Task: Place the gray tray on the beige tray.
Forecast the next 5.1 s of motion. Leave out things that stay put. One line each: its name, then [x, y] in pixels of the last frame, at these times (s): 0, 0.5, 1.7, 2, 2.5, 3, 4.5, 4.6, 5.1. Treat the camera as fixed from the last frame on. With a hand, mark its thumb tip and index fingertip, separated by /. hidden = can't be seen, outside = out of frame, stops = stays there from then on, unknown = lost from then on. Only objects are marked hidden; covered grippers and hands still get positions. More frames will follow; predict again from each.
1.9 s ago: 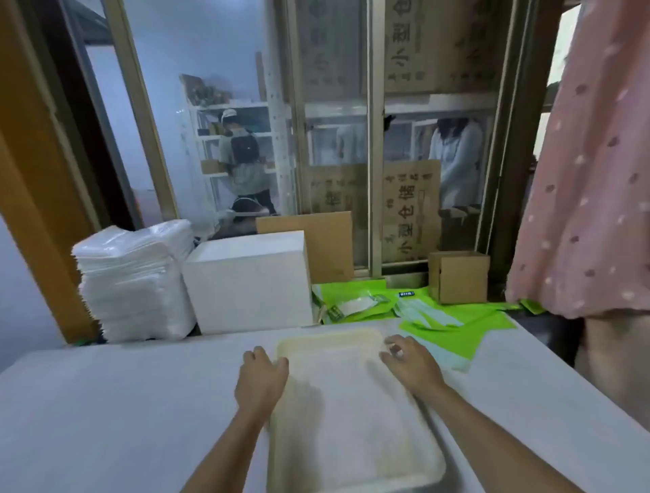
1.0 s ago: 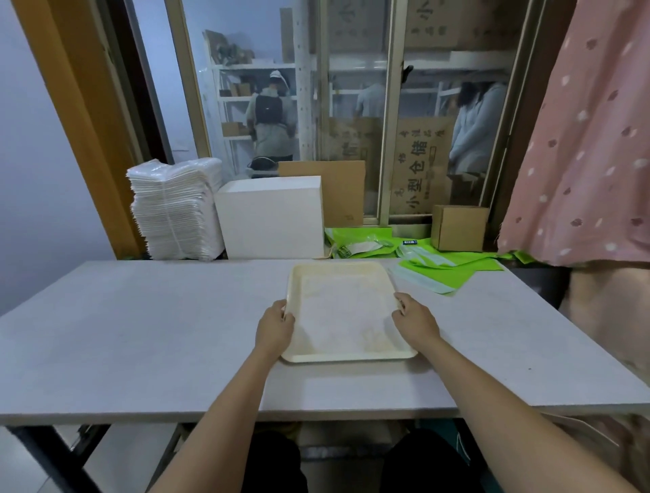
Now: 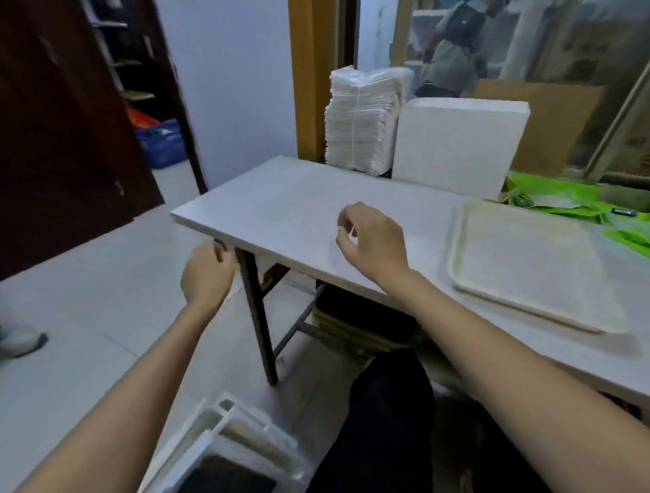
beige tray: [530, 262] [530, 262] [530, 262] [530, 262] [530, 262] [530, 262] [530, 262] [530, 262] [517, 268]
gray tray: [225, 478] [225, 478] outside [189, 354] [347, 152] [542, 201] [520, 265] stops
left hand: [221, 253]/[223, 258] outside outside [96, 337]/[113, 346] [297, 137]/[302, 129] [473, 177]/[481, 180] [462, 231]/[453, 233] [464, 230]/[454, 235] [459, 240]/[459, 242]
right hand: [344, 228]/[342, 229] [226, 449]/[222, 430] [212, 412]/[215, 412] [243, 331]/[242, 319] [414, 153]/[409, 133] [618, 202]/[632, 200] [584, 265]/[588, 276] [584, 264]/[594, 278] [580, 274]/[583, 270]

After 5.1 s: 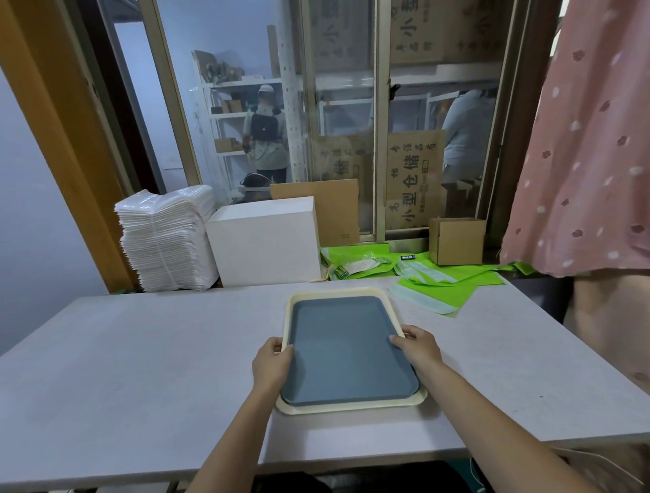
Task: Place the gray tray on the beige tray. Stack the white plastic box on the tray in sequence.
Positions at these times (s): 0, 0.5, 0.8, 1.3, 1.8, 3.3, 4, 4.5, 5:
beige tray: [346, 349] [347, 348] [343, 348] [345, 343] [336, 337] stops
gray tray: [345, 349] [346, 347] [343, 347] [346, 344] [334, 339] stops
white plastic box: hidden hidden hidden hidden hidden outside outside outside [3, 390]
left hand: [288, 346]/[289, 347] [288, 344]/[291, 348] [289, 340]/[291, 353] [288, 354]/[289, 359] [243, 331]/[235, 326] outside outside outside outside
right hand: [387, 339]/[388, 333] [391, 336]/[392, 330] [385, 339]/[397, 341] [395, 351]/[398, 350] [346, 323]/[355, 313] outside outside outside [222, 271]/[222, 262]

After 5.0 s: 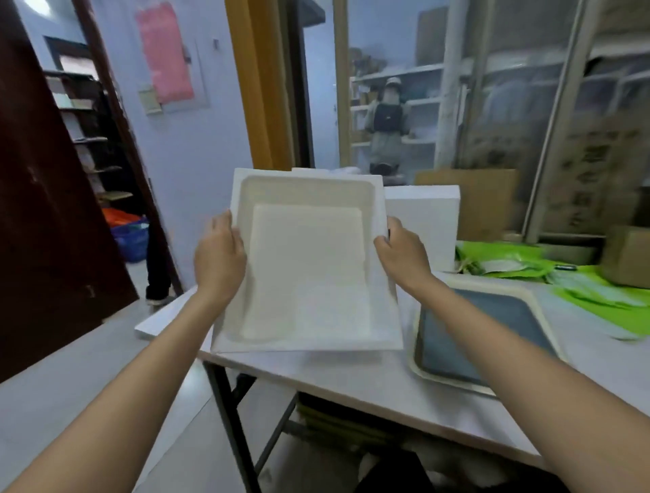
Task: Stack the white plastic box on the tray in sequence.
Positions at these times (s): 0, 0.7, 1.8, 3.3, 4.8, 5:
white plastic box: [308, 264] [487, 271] [492, 251] [481, 248] [487, 265] [482, 273]
left hand: [231, 225]/[231, 223] [410, 230]/[409, 234] [442, 238]/[432, 251] [382, 240]/[397, 266] [422, 217]/[419, 224] [416, 223]/[414, 229]
right hand: [383, 237]/[380, 230] [570, 247]/[578, 248] [564, 260]/[572, 265] [580, 249]/[556, 249] [585, 231]/[564, 233] [573, 237]/[561, 244]

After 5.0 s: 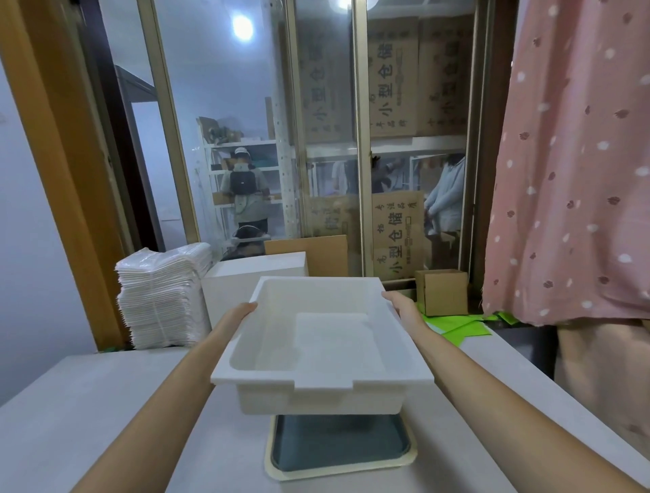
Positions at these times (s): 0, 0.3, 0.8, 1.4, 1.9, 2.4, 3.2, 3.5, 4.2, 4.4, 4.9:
white plastic box: [322, 343] [331, 356] [337, 395] [334, 392] [334, 393] [336, 395] [336, 394] [337, 390] stops
left hand: [258, 303]/[258, 309] [261, 326]/[267, 334] [270, 365]/[279, 376] [267, 360]/[275, 372] [267, 360]/[275, 372] [267, 361]/[277, 374] [267, 361]/[279, 376] [268, 360]/[280, 371] [270, 361]/[278, 372] [269, 362]/[278, 374] [265, 358]/[279, 381]
right hand: [381, 297]/[373, 305] [387, 305]/[377, 314] [383, 333]/[379, 342] [386, 346]/[383, 352] [385, 348]/[383, 354] [387, 349]/[386, 355] [388, 349]/[384, 359] [389, 347]/[382, 357] [391, 347]/[383, 358] [391, 348]/[384, 357] [393, 341]/[384, 356]

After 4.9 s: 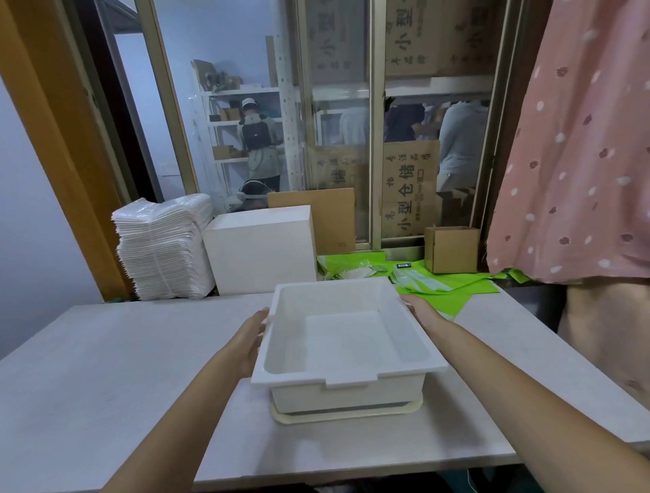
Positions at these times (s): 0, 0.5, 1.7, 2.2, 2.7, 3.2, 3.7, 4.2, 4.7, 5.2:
left hand: [269, 310]/[283, 333] [190, 311]/[191, 321] outside outside outside outside outside outside outside outside
right hand: [400, 296]/[390, 311] [421, 262]/[420, 282] outside outside outside outside outside outside outside [72, 337]/[78, 327]

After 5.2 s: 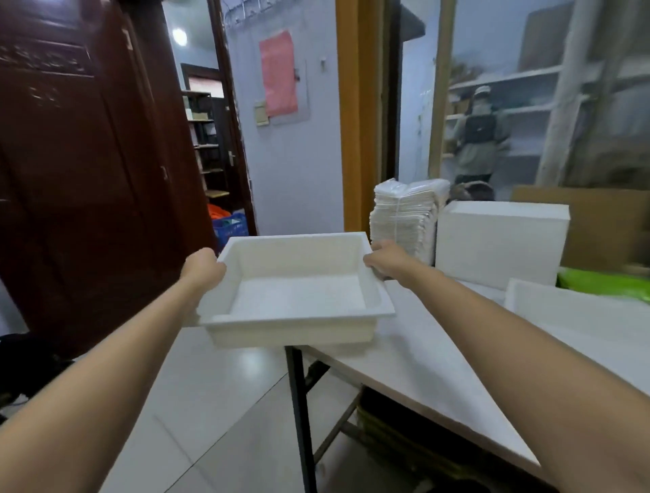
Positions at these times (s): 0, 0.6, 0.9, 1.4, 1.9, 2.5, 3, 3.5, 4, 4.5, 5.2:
white plastic box: [295, 288] [604, 228] outside [638, 224] outside outside outside outside [641, 316] [633, 325] [618, 339]
left hand: [214, 266]/[214, 271] [477, 208]/[467, 204] [512, 212]/[501, 206] [472, 191]/[472, 219] [561, 206]/[523, 229] [530, 195]/[538, 216] [537, 211]/[536, 213] [517, 260]/[520, 266] [511, 272]/[515, 280] [510, 286]/[508, 292] [508, 295]/[505, 308]
right hand: [368, 262]/[367, 258] outside outside outside outside outside outside outside outside outside outside

